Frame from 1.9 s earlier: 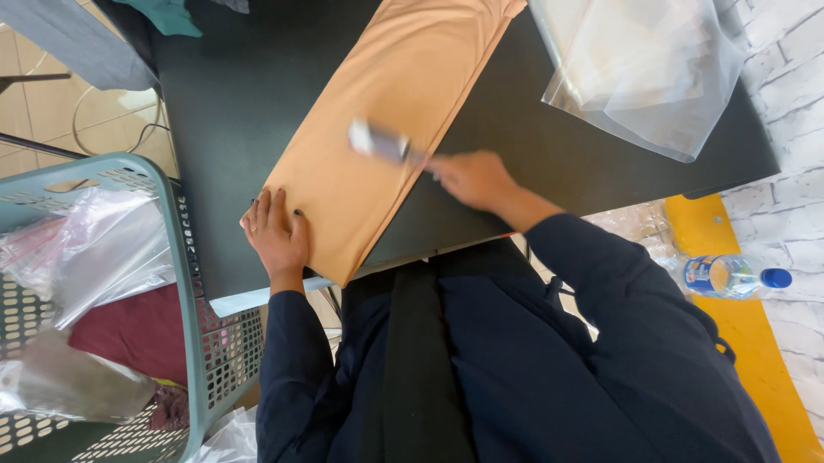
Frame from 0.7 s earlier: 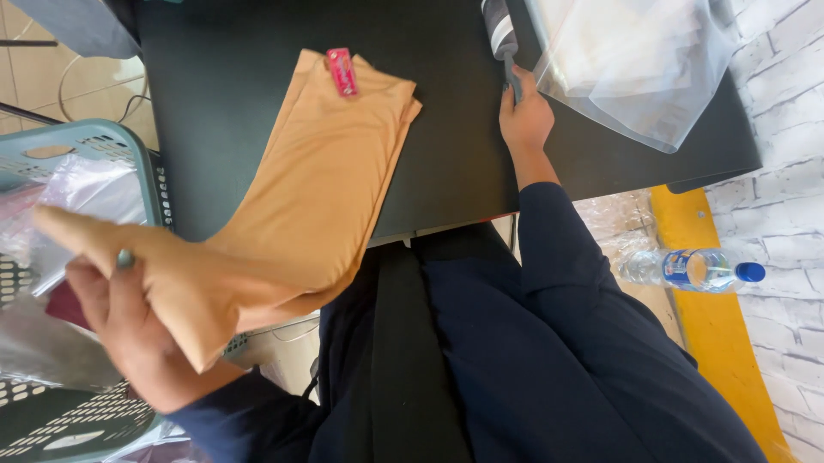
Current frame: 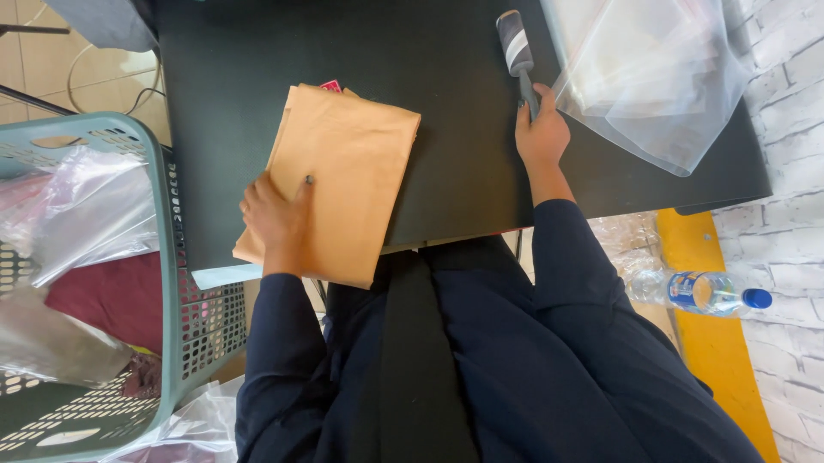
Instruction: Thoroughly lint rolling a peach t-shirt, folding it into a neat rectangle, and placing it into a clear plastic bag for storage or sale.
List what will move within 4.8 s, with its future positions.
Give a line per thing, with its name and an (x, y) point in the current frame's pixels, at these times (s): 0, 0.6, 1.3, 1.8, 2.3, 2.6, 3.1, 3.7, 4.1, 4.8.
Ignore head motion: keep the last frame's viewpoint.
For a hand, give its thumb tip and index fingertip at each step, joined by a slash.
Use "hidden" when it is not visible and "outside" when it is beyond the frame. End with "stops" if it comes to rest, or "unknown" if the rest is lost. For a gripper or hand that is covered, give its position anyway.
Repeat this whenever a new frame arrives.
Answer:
grey lint roller: (519, 58) (312, 224) (316, 178) (308, 199) (308, 203) (337, 129) (337, 128) (314, 187) (368, 113) (381, 174)
left hand: (307, 178)/(271, 177) (253, 219)/(249, 222) (249, 215)/(247, 220) (249, 217)/(248, 222) (247, 217)/(247, 222) (247, 218)/(247, 222) (247, 219)/(246, 223) (246, 219)/(246, 224) (247, 219)/(246, 222) (306, 191)/(297, 163)
right hand: (527, 104)/(536, 88) (375, 230)/(362, 224) (366, 199)/(358, 192) (361, 214)/(352, 209) (359, 214)/(352, 209) (371, 171)/(360, 158) (374, 168)/(364, 156) (364, 200)/(356, 189) (403, 150)/(400, 134) (433, 187)/(422, 176)

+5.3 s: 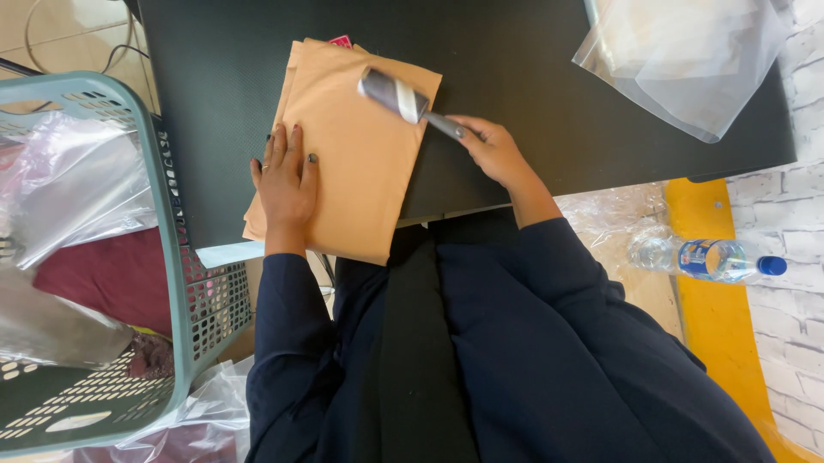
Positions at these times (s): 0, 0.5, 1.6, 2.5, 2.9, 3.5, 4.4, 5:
peach t-shirt: (348, 152) (348, 152) (348, 152) outside (413, 95) stops
grey lint roller: (408, 104) (421, 77) (443, 67) (580, 43) (548, 50) (413, 31) (399, 167) (394, 165)
left hand: (312, 160)/(298, 130) (311, 157)/(298, 128) (330, 241)/(337, 206) outside (385, 181)/(381, 170) (344, 183)/(339, 191) stops
right hand: (458, 134)/(449, 126) (461, 121)/(457, 110) (476, 113)/(470, 109) (568, 111)/(551, 105) (545, 117)/(531, 106) (456, 50)/(448, 38) (452, 121)/(440, 118) (446, 128)/(435, 125)

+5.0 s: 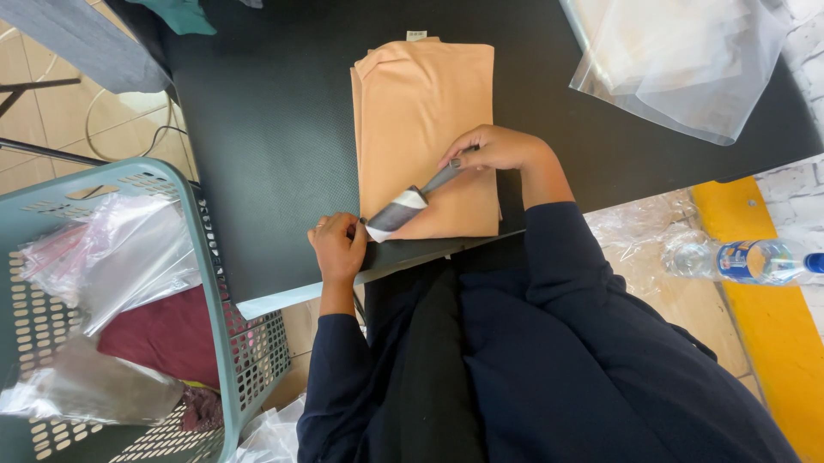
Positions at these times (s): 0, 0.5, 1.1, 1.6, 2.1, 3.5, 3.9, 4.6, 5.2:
grey lint roller: (409, 205) (396, 153) (400, 185) (405, 132) (426, 89) (481, 176) (472, 148) (487, 194) (567, 65)
left hand: (361, 225)/(358, 233) (358, 224)/(356, 235) (358, 225)/(357, 233) (360, 224)/(358, 234) (345, 138)/(342, 130) (371, 184)/(357, 158) (368, 183)/(357, 158) stops
right hand: (454, 164)/(444, 162) (453, 140)/(444, 136) (458, 159)/(451, 158) (468, 135)/(458, 131) (491, 110)/(485, 105) (518, 131)/(519, 137) (524, 119)/(517, 125) (522, 135)/(519, 141) (542, 114)/(546, 87)

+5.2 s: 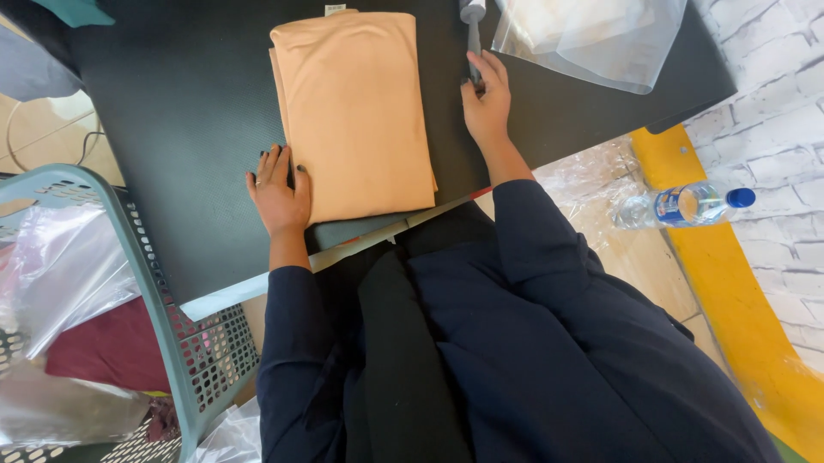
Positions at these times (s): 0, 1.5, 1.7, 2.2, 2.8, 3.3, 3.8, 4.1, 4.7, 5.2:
peach t-shirt: (354, 116) (354, 116) (354, 116) (354, 116) (354, 116) (354, 116) (350, 121) (351, 127) (418, 130) (392, 163)
grey lint roller: (474, 26) (406, 8) (406, 8) (406, 8) (411, 8) outside (419, 19) stops
clear plastic bag: (592, 36) (388, 116) (375, 118) (207, 115) (151, 133) (201, 153) (201, 156) (198, 154) (214, 154) (223, 121)
left hand: (296, 170)/(288, 148) (295, 195)/(292, 173) (308, 200)/(300, 182) (152, 178)/(153, 173) (268, 205)/(285, 183) (288, 200)/(293, 173) (287, 197)/(291, 174) (288, 199)/(287, 173) (286, 187)/(286, 159) (294, 145)/(284, 108)
right hand: (469, 83)/(469, 54) (341, 228)/(344, 226) (342, 244)/(350, 247) (367, 214)/(362, 211) (394, 86)/(392, 55) (463, 60)/(490, 34) (367, 102)/(372, 104) (360, 106)/(359, 109) (458, 87)/(445, 83) (436, 124)/(403, 122)

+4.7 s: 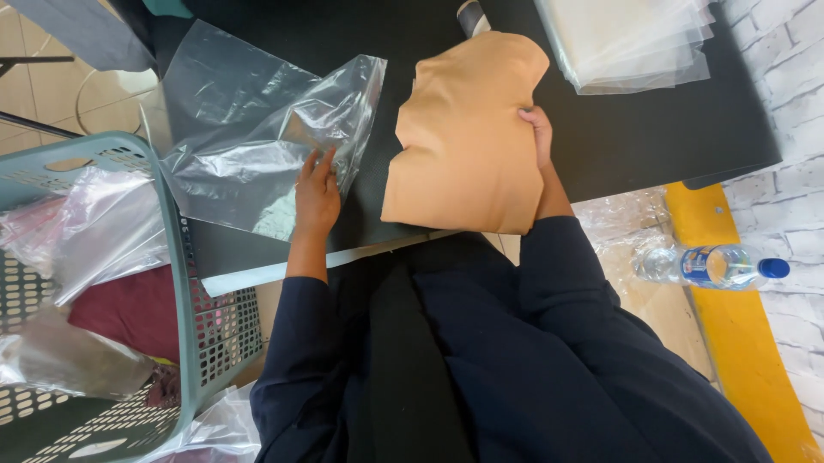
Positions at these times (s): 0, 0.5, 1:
peach t-shirt: (466, 139) (433, 169) (423, 203)
clear plastic bag: (268, 135) (287, 103) (331, 87)
left hand: (329, 176)/(334, 149) (346, 136)/(344, 100) (383, 136)/(394, 101)
right hand: (512, 104)/(499, 99) (482, 138)/(450, 131) (436, 162)/(405, 163)

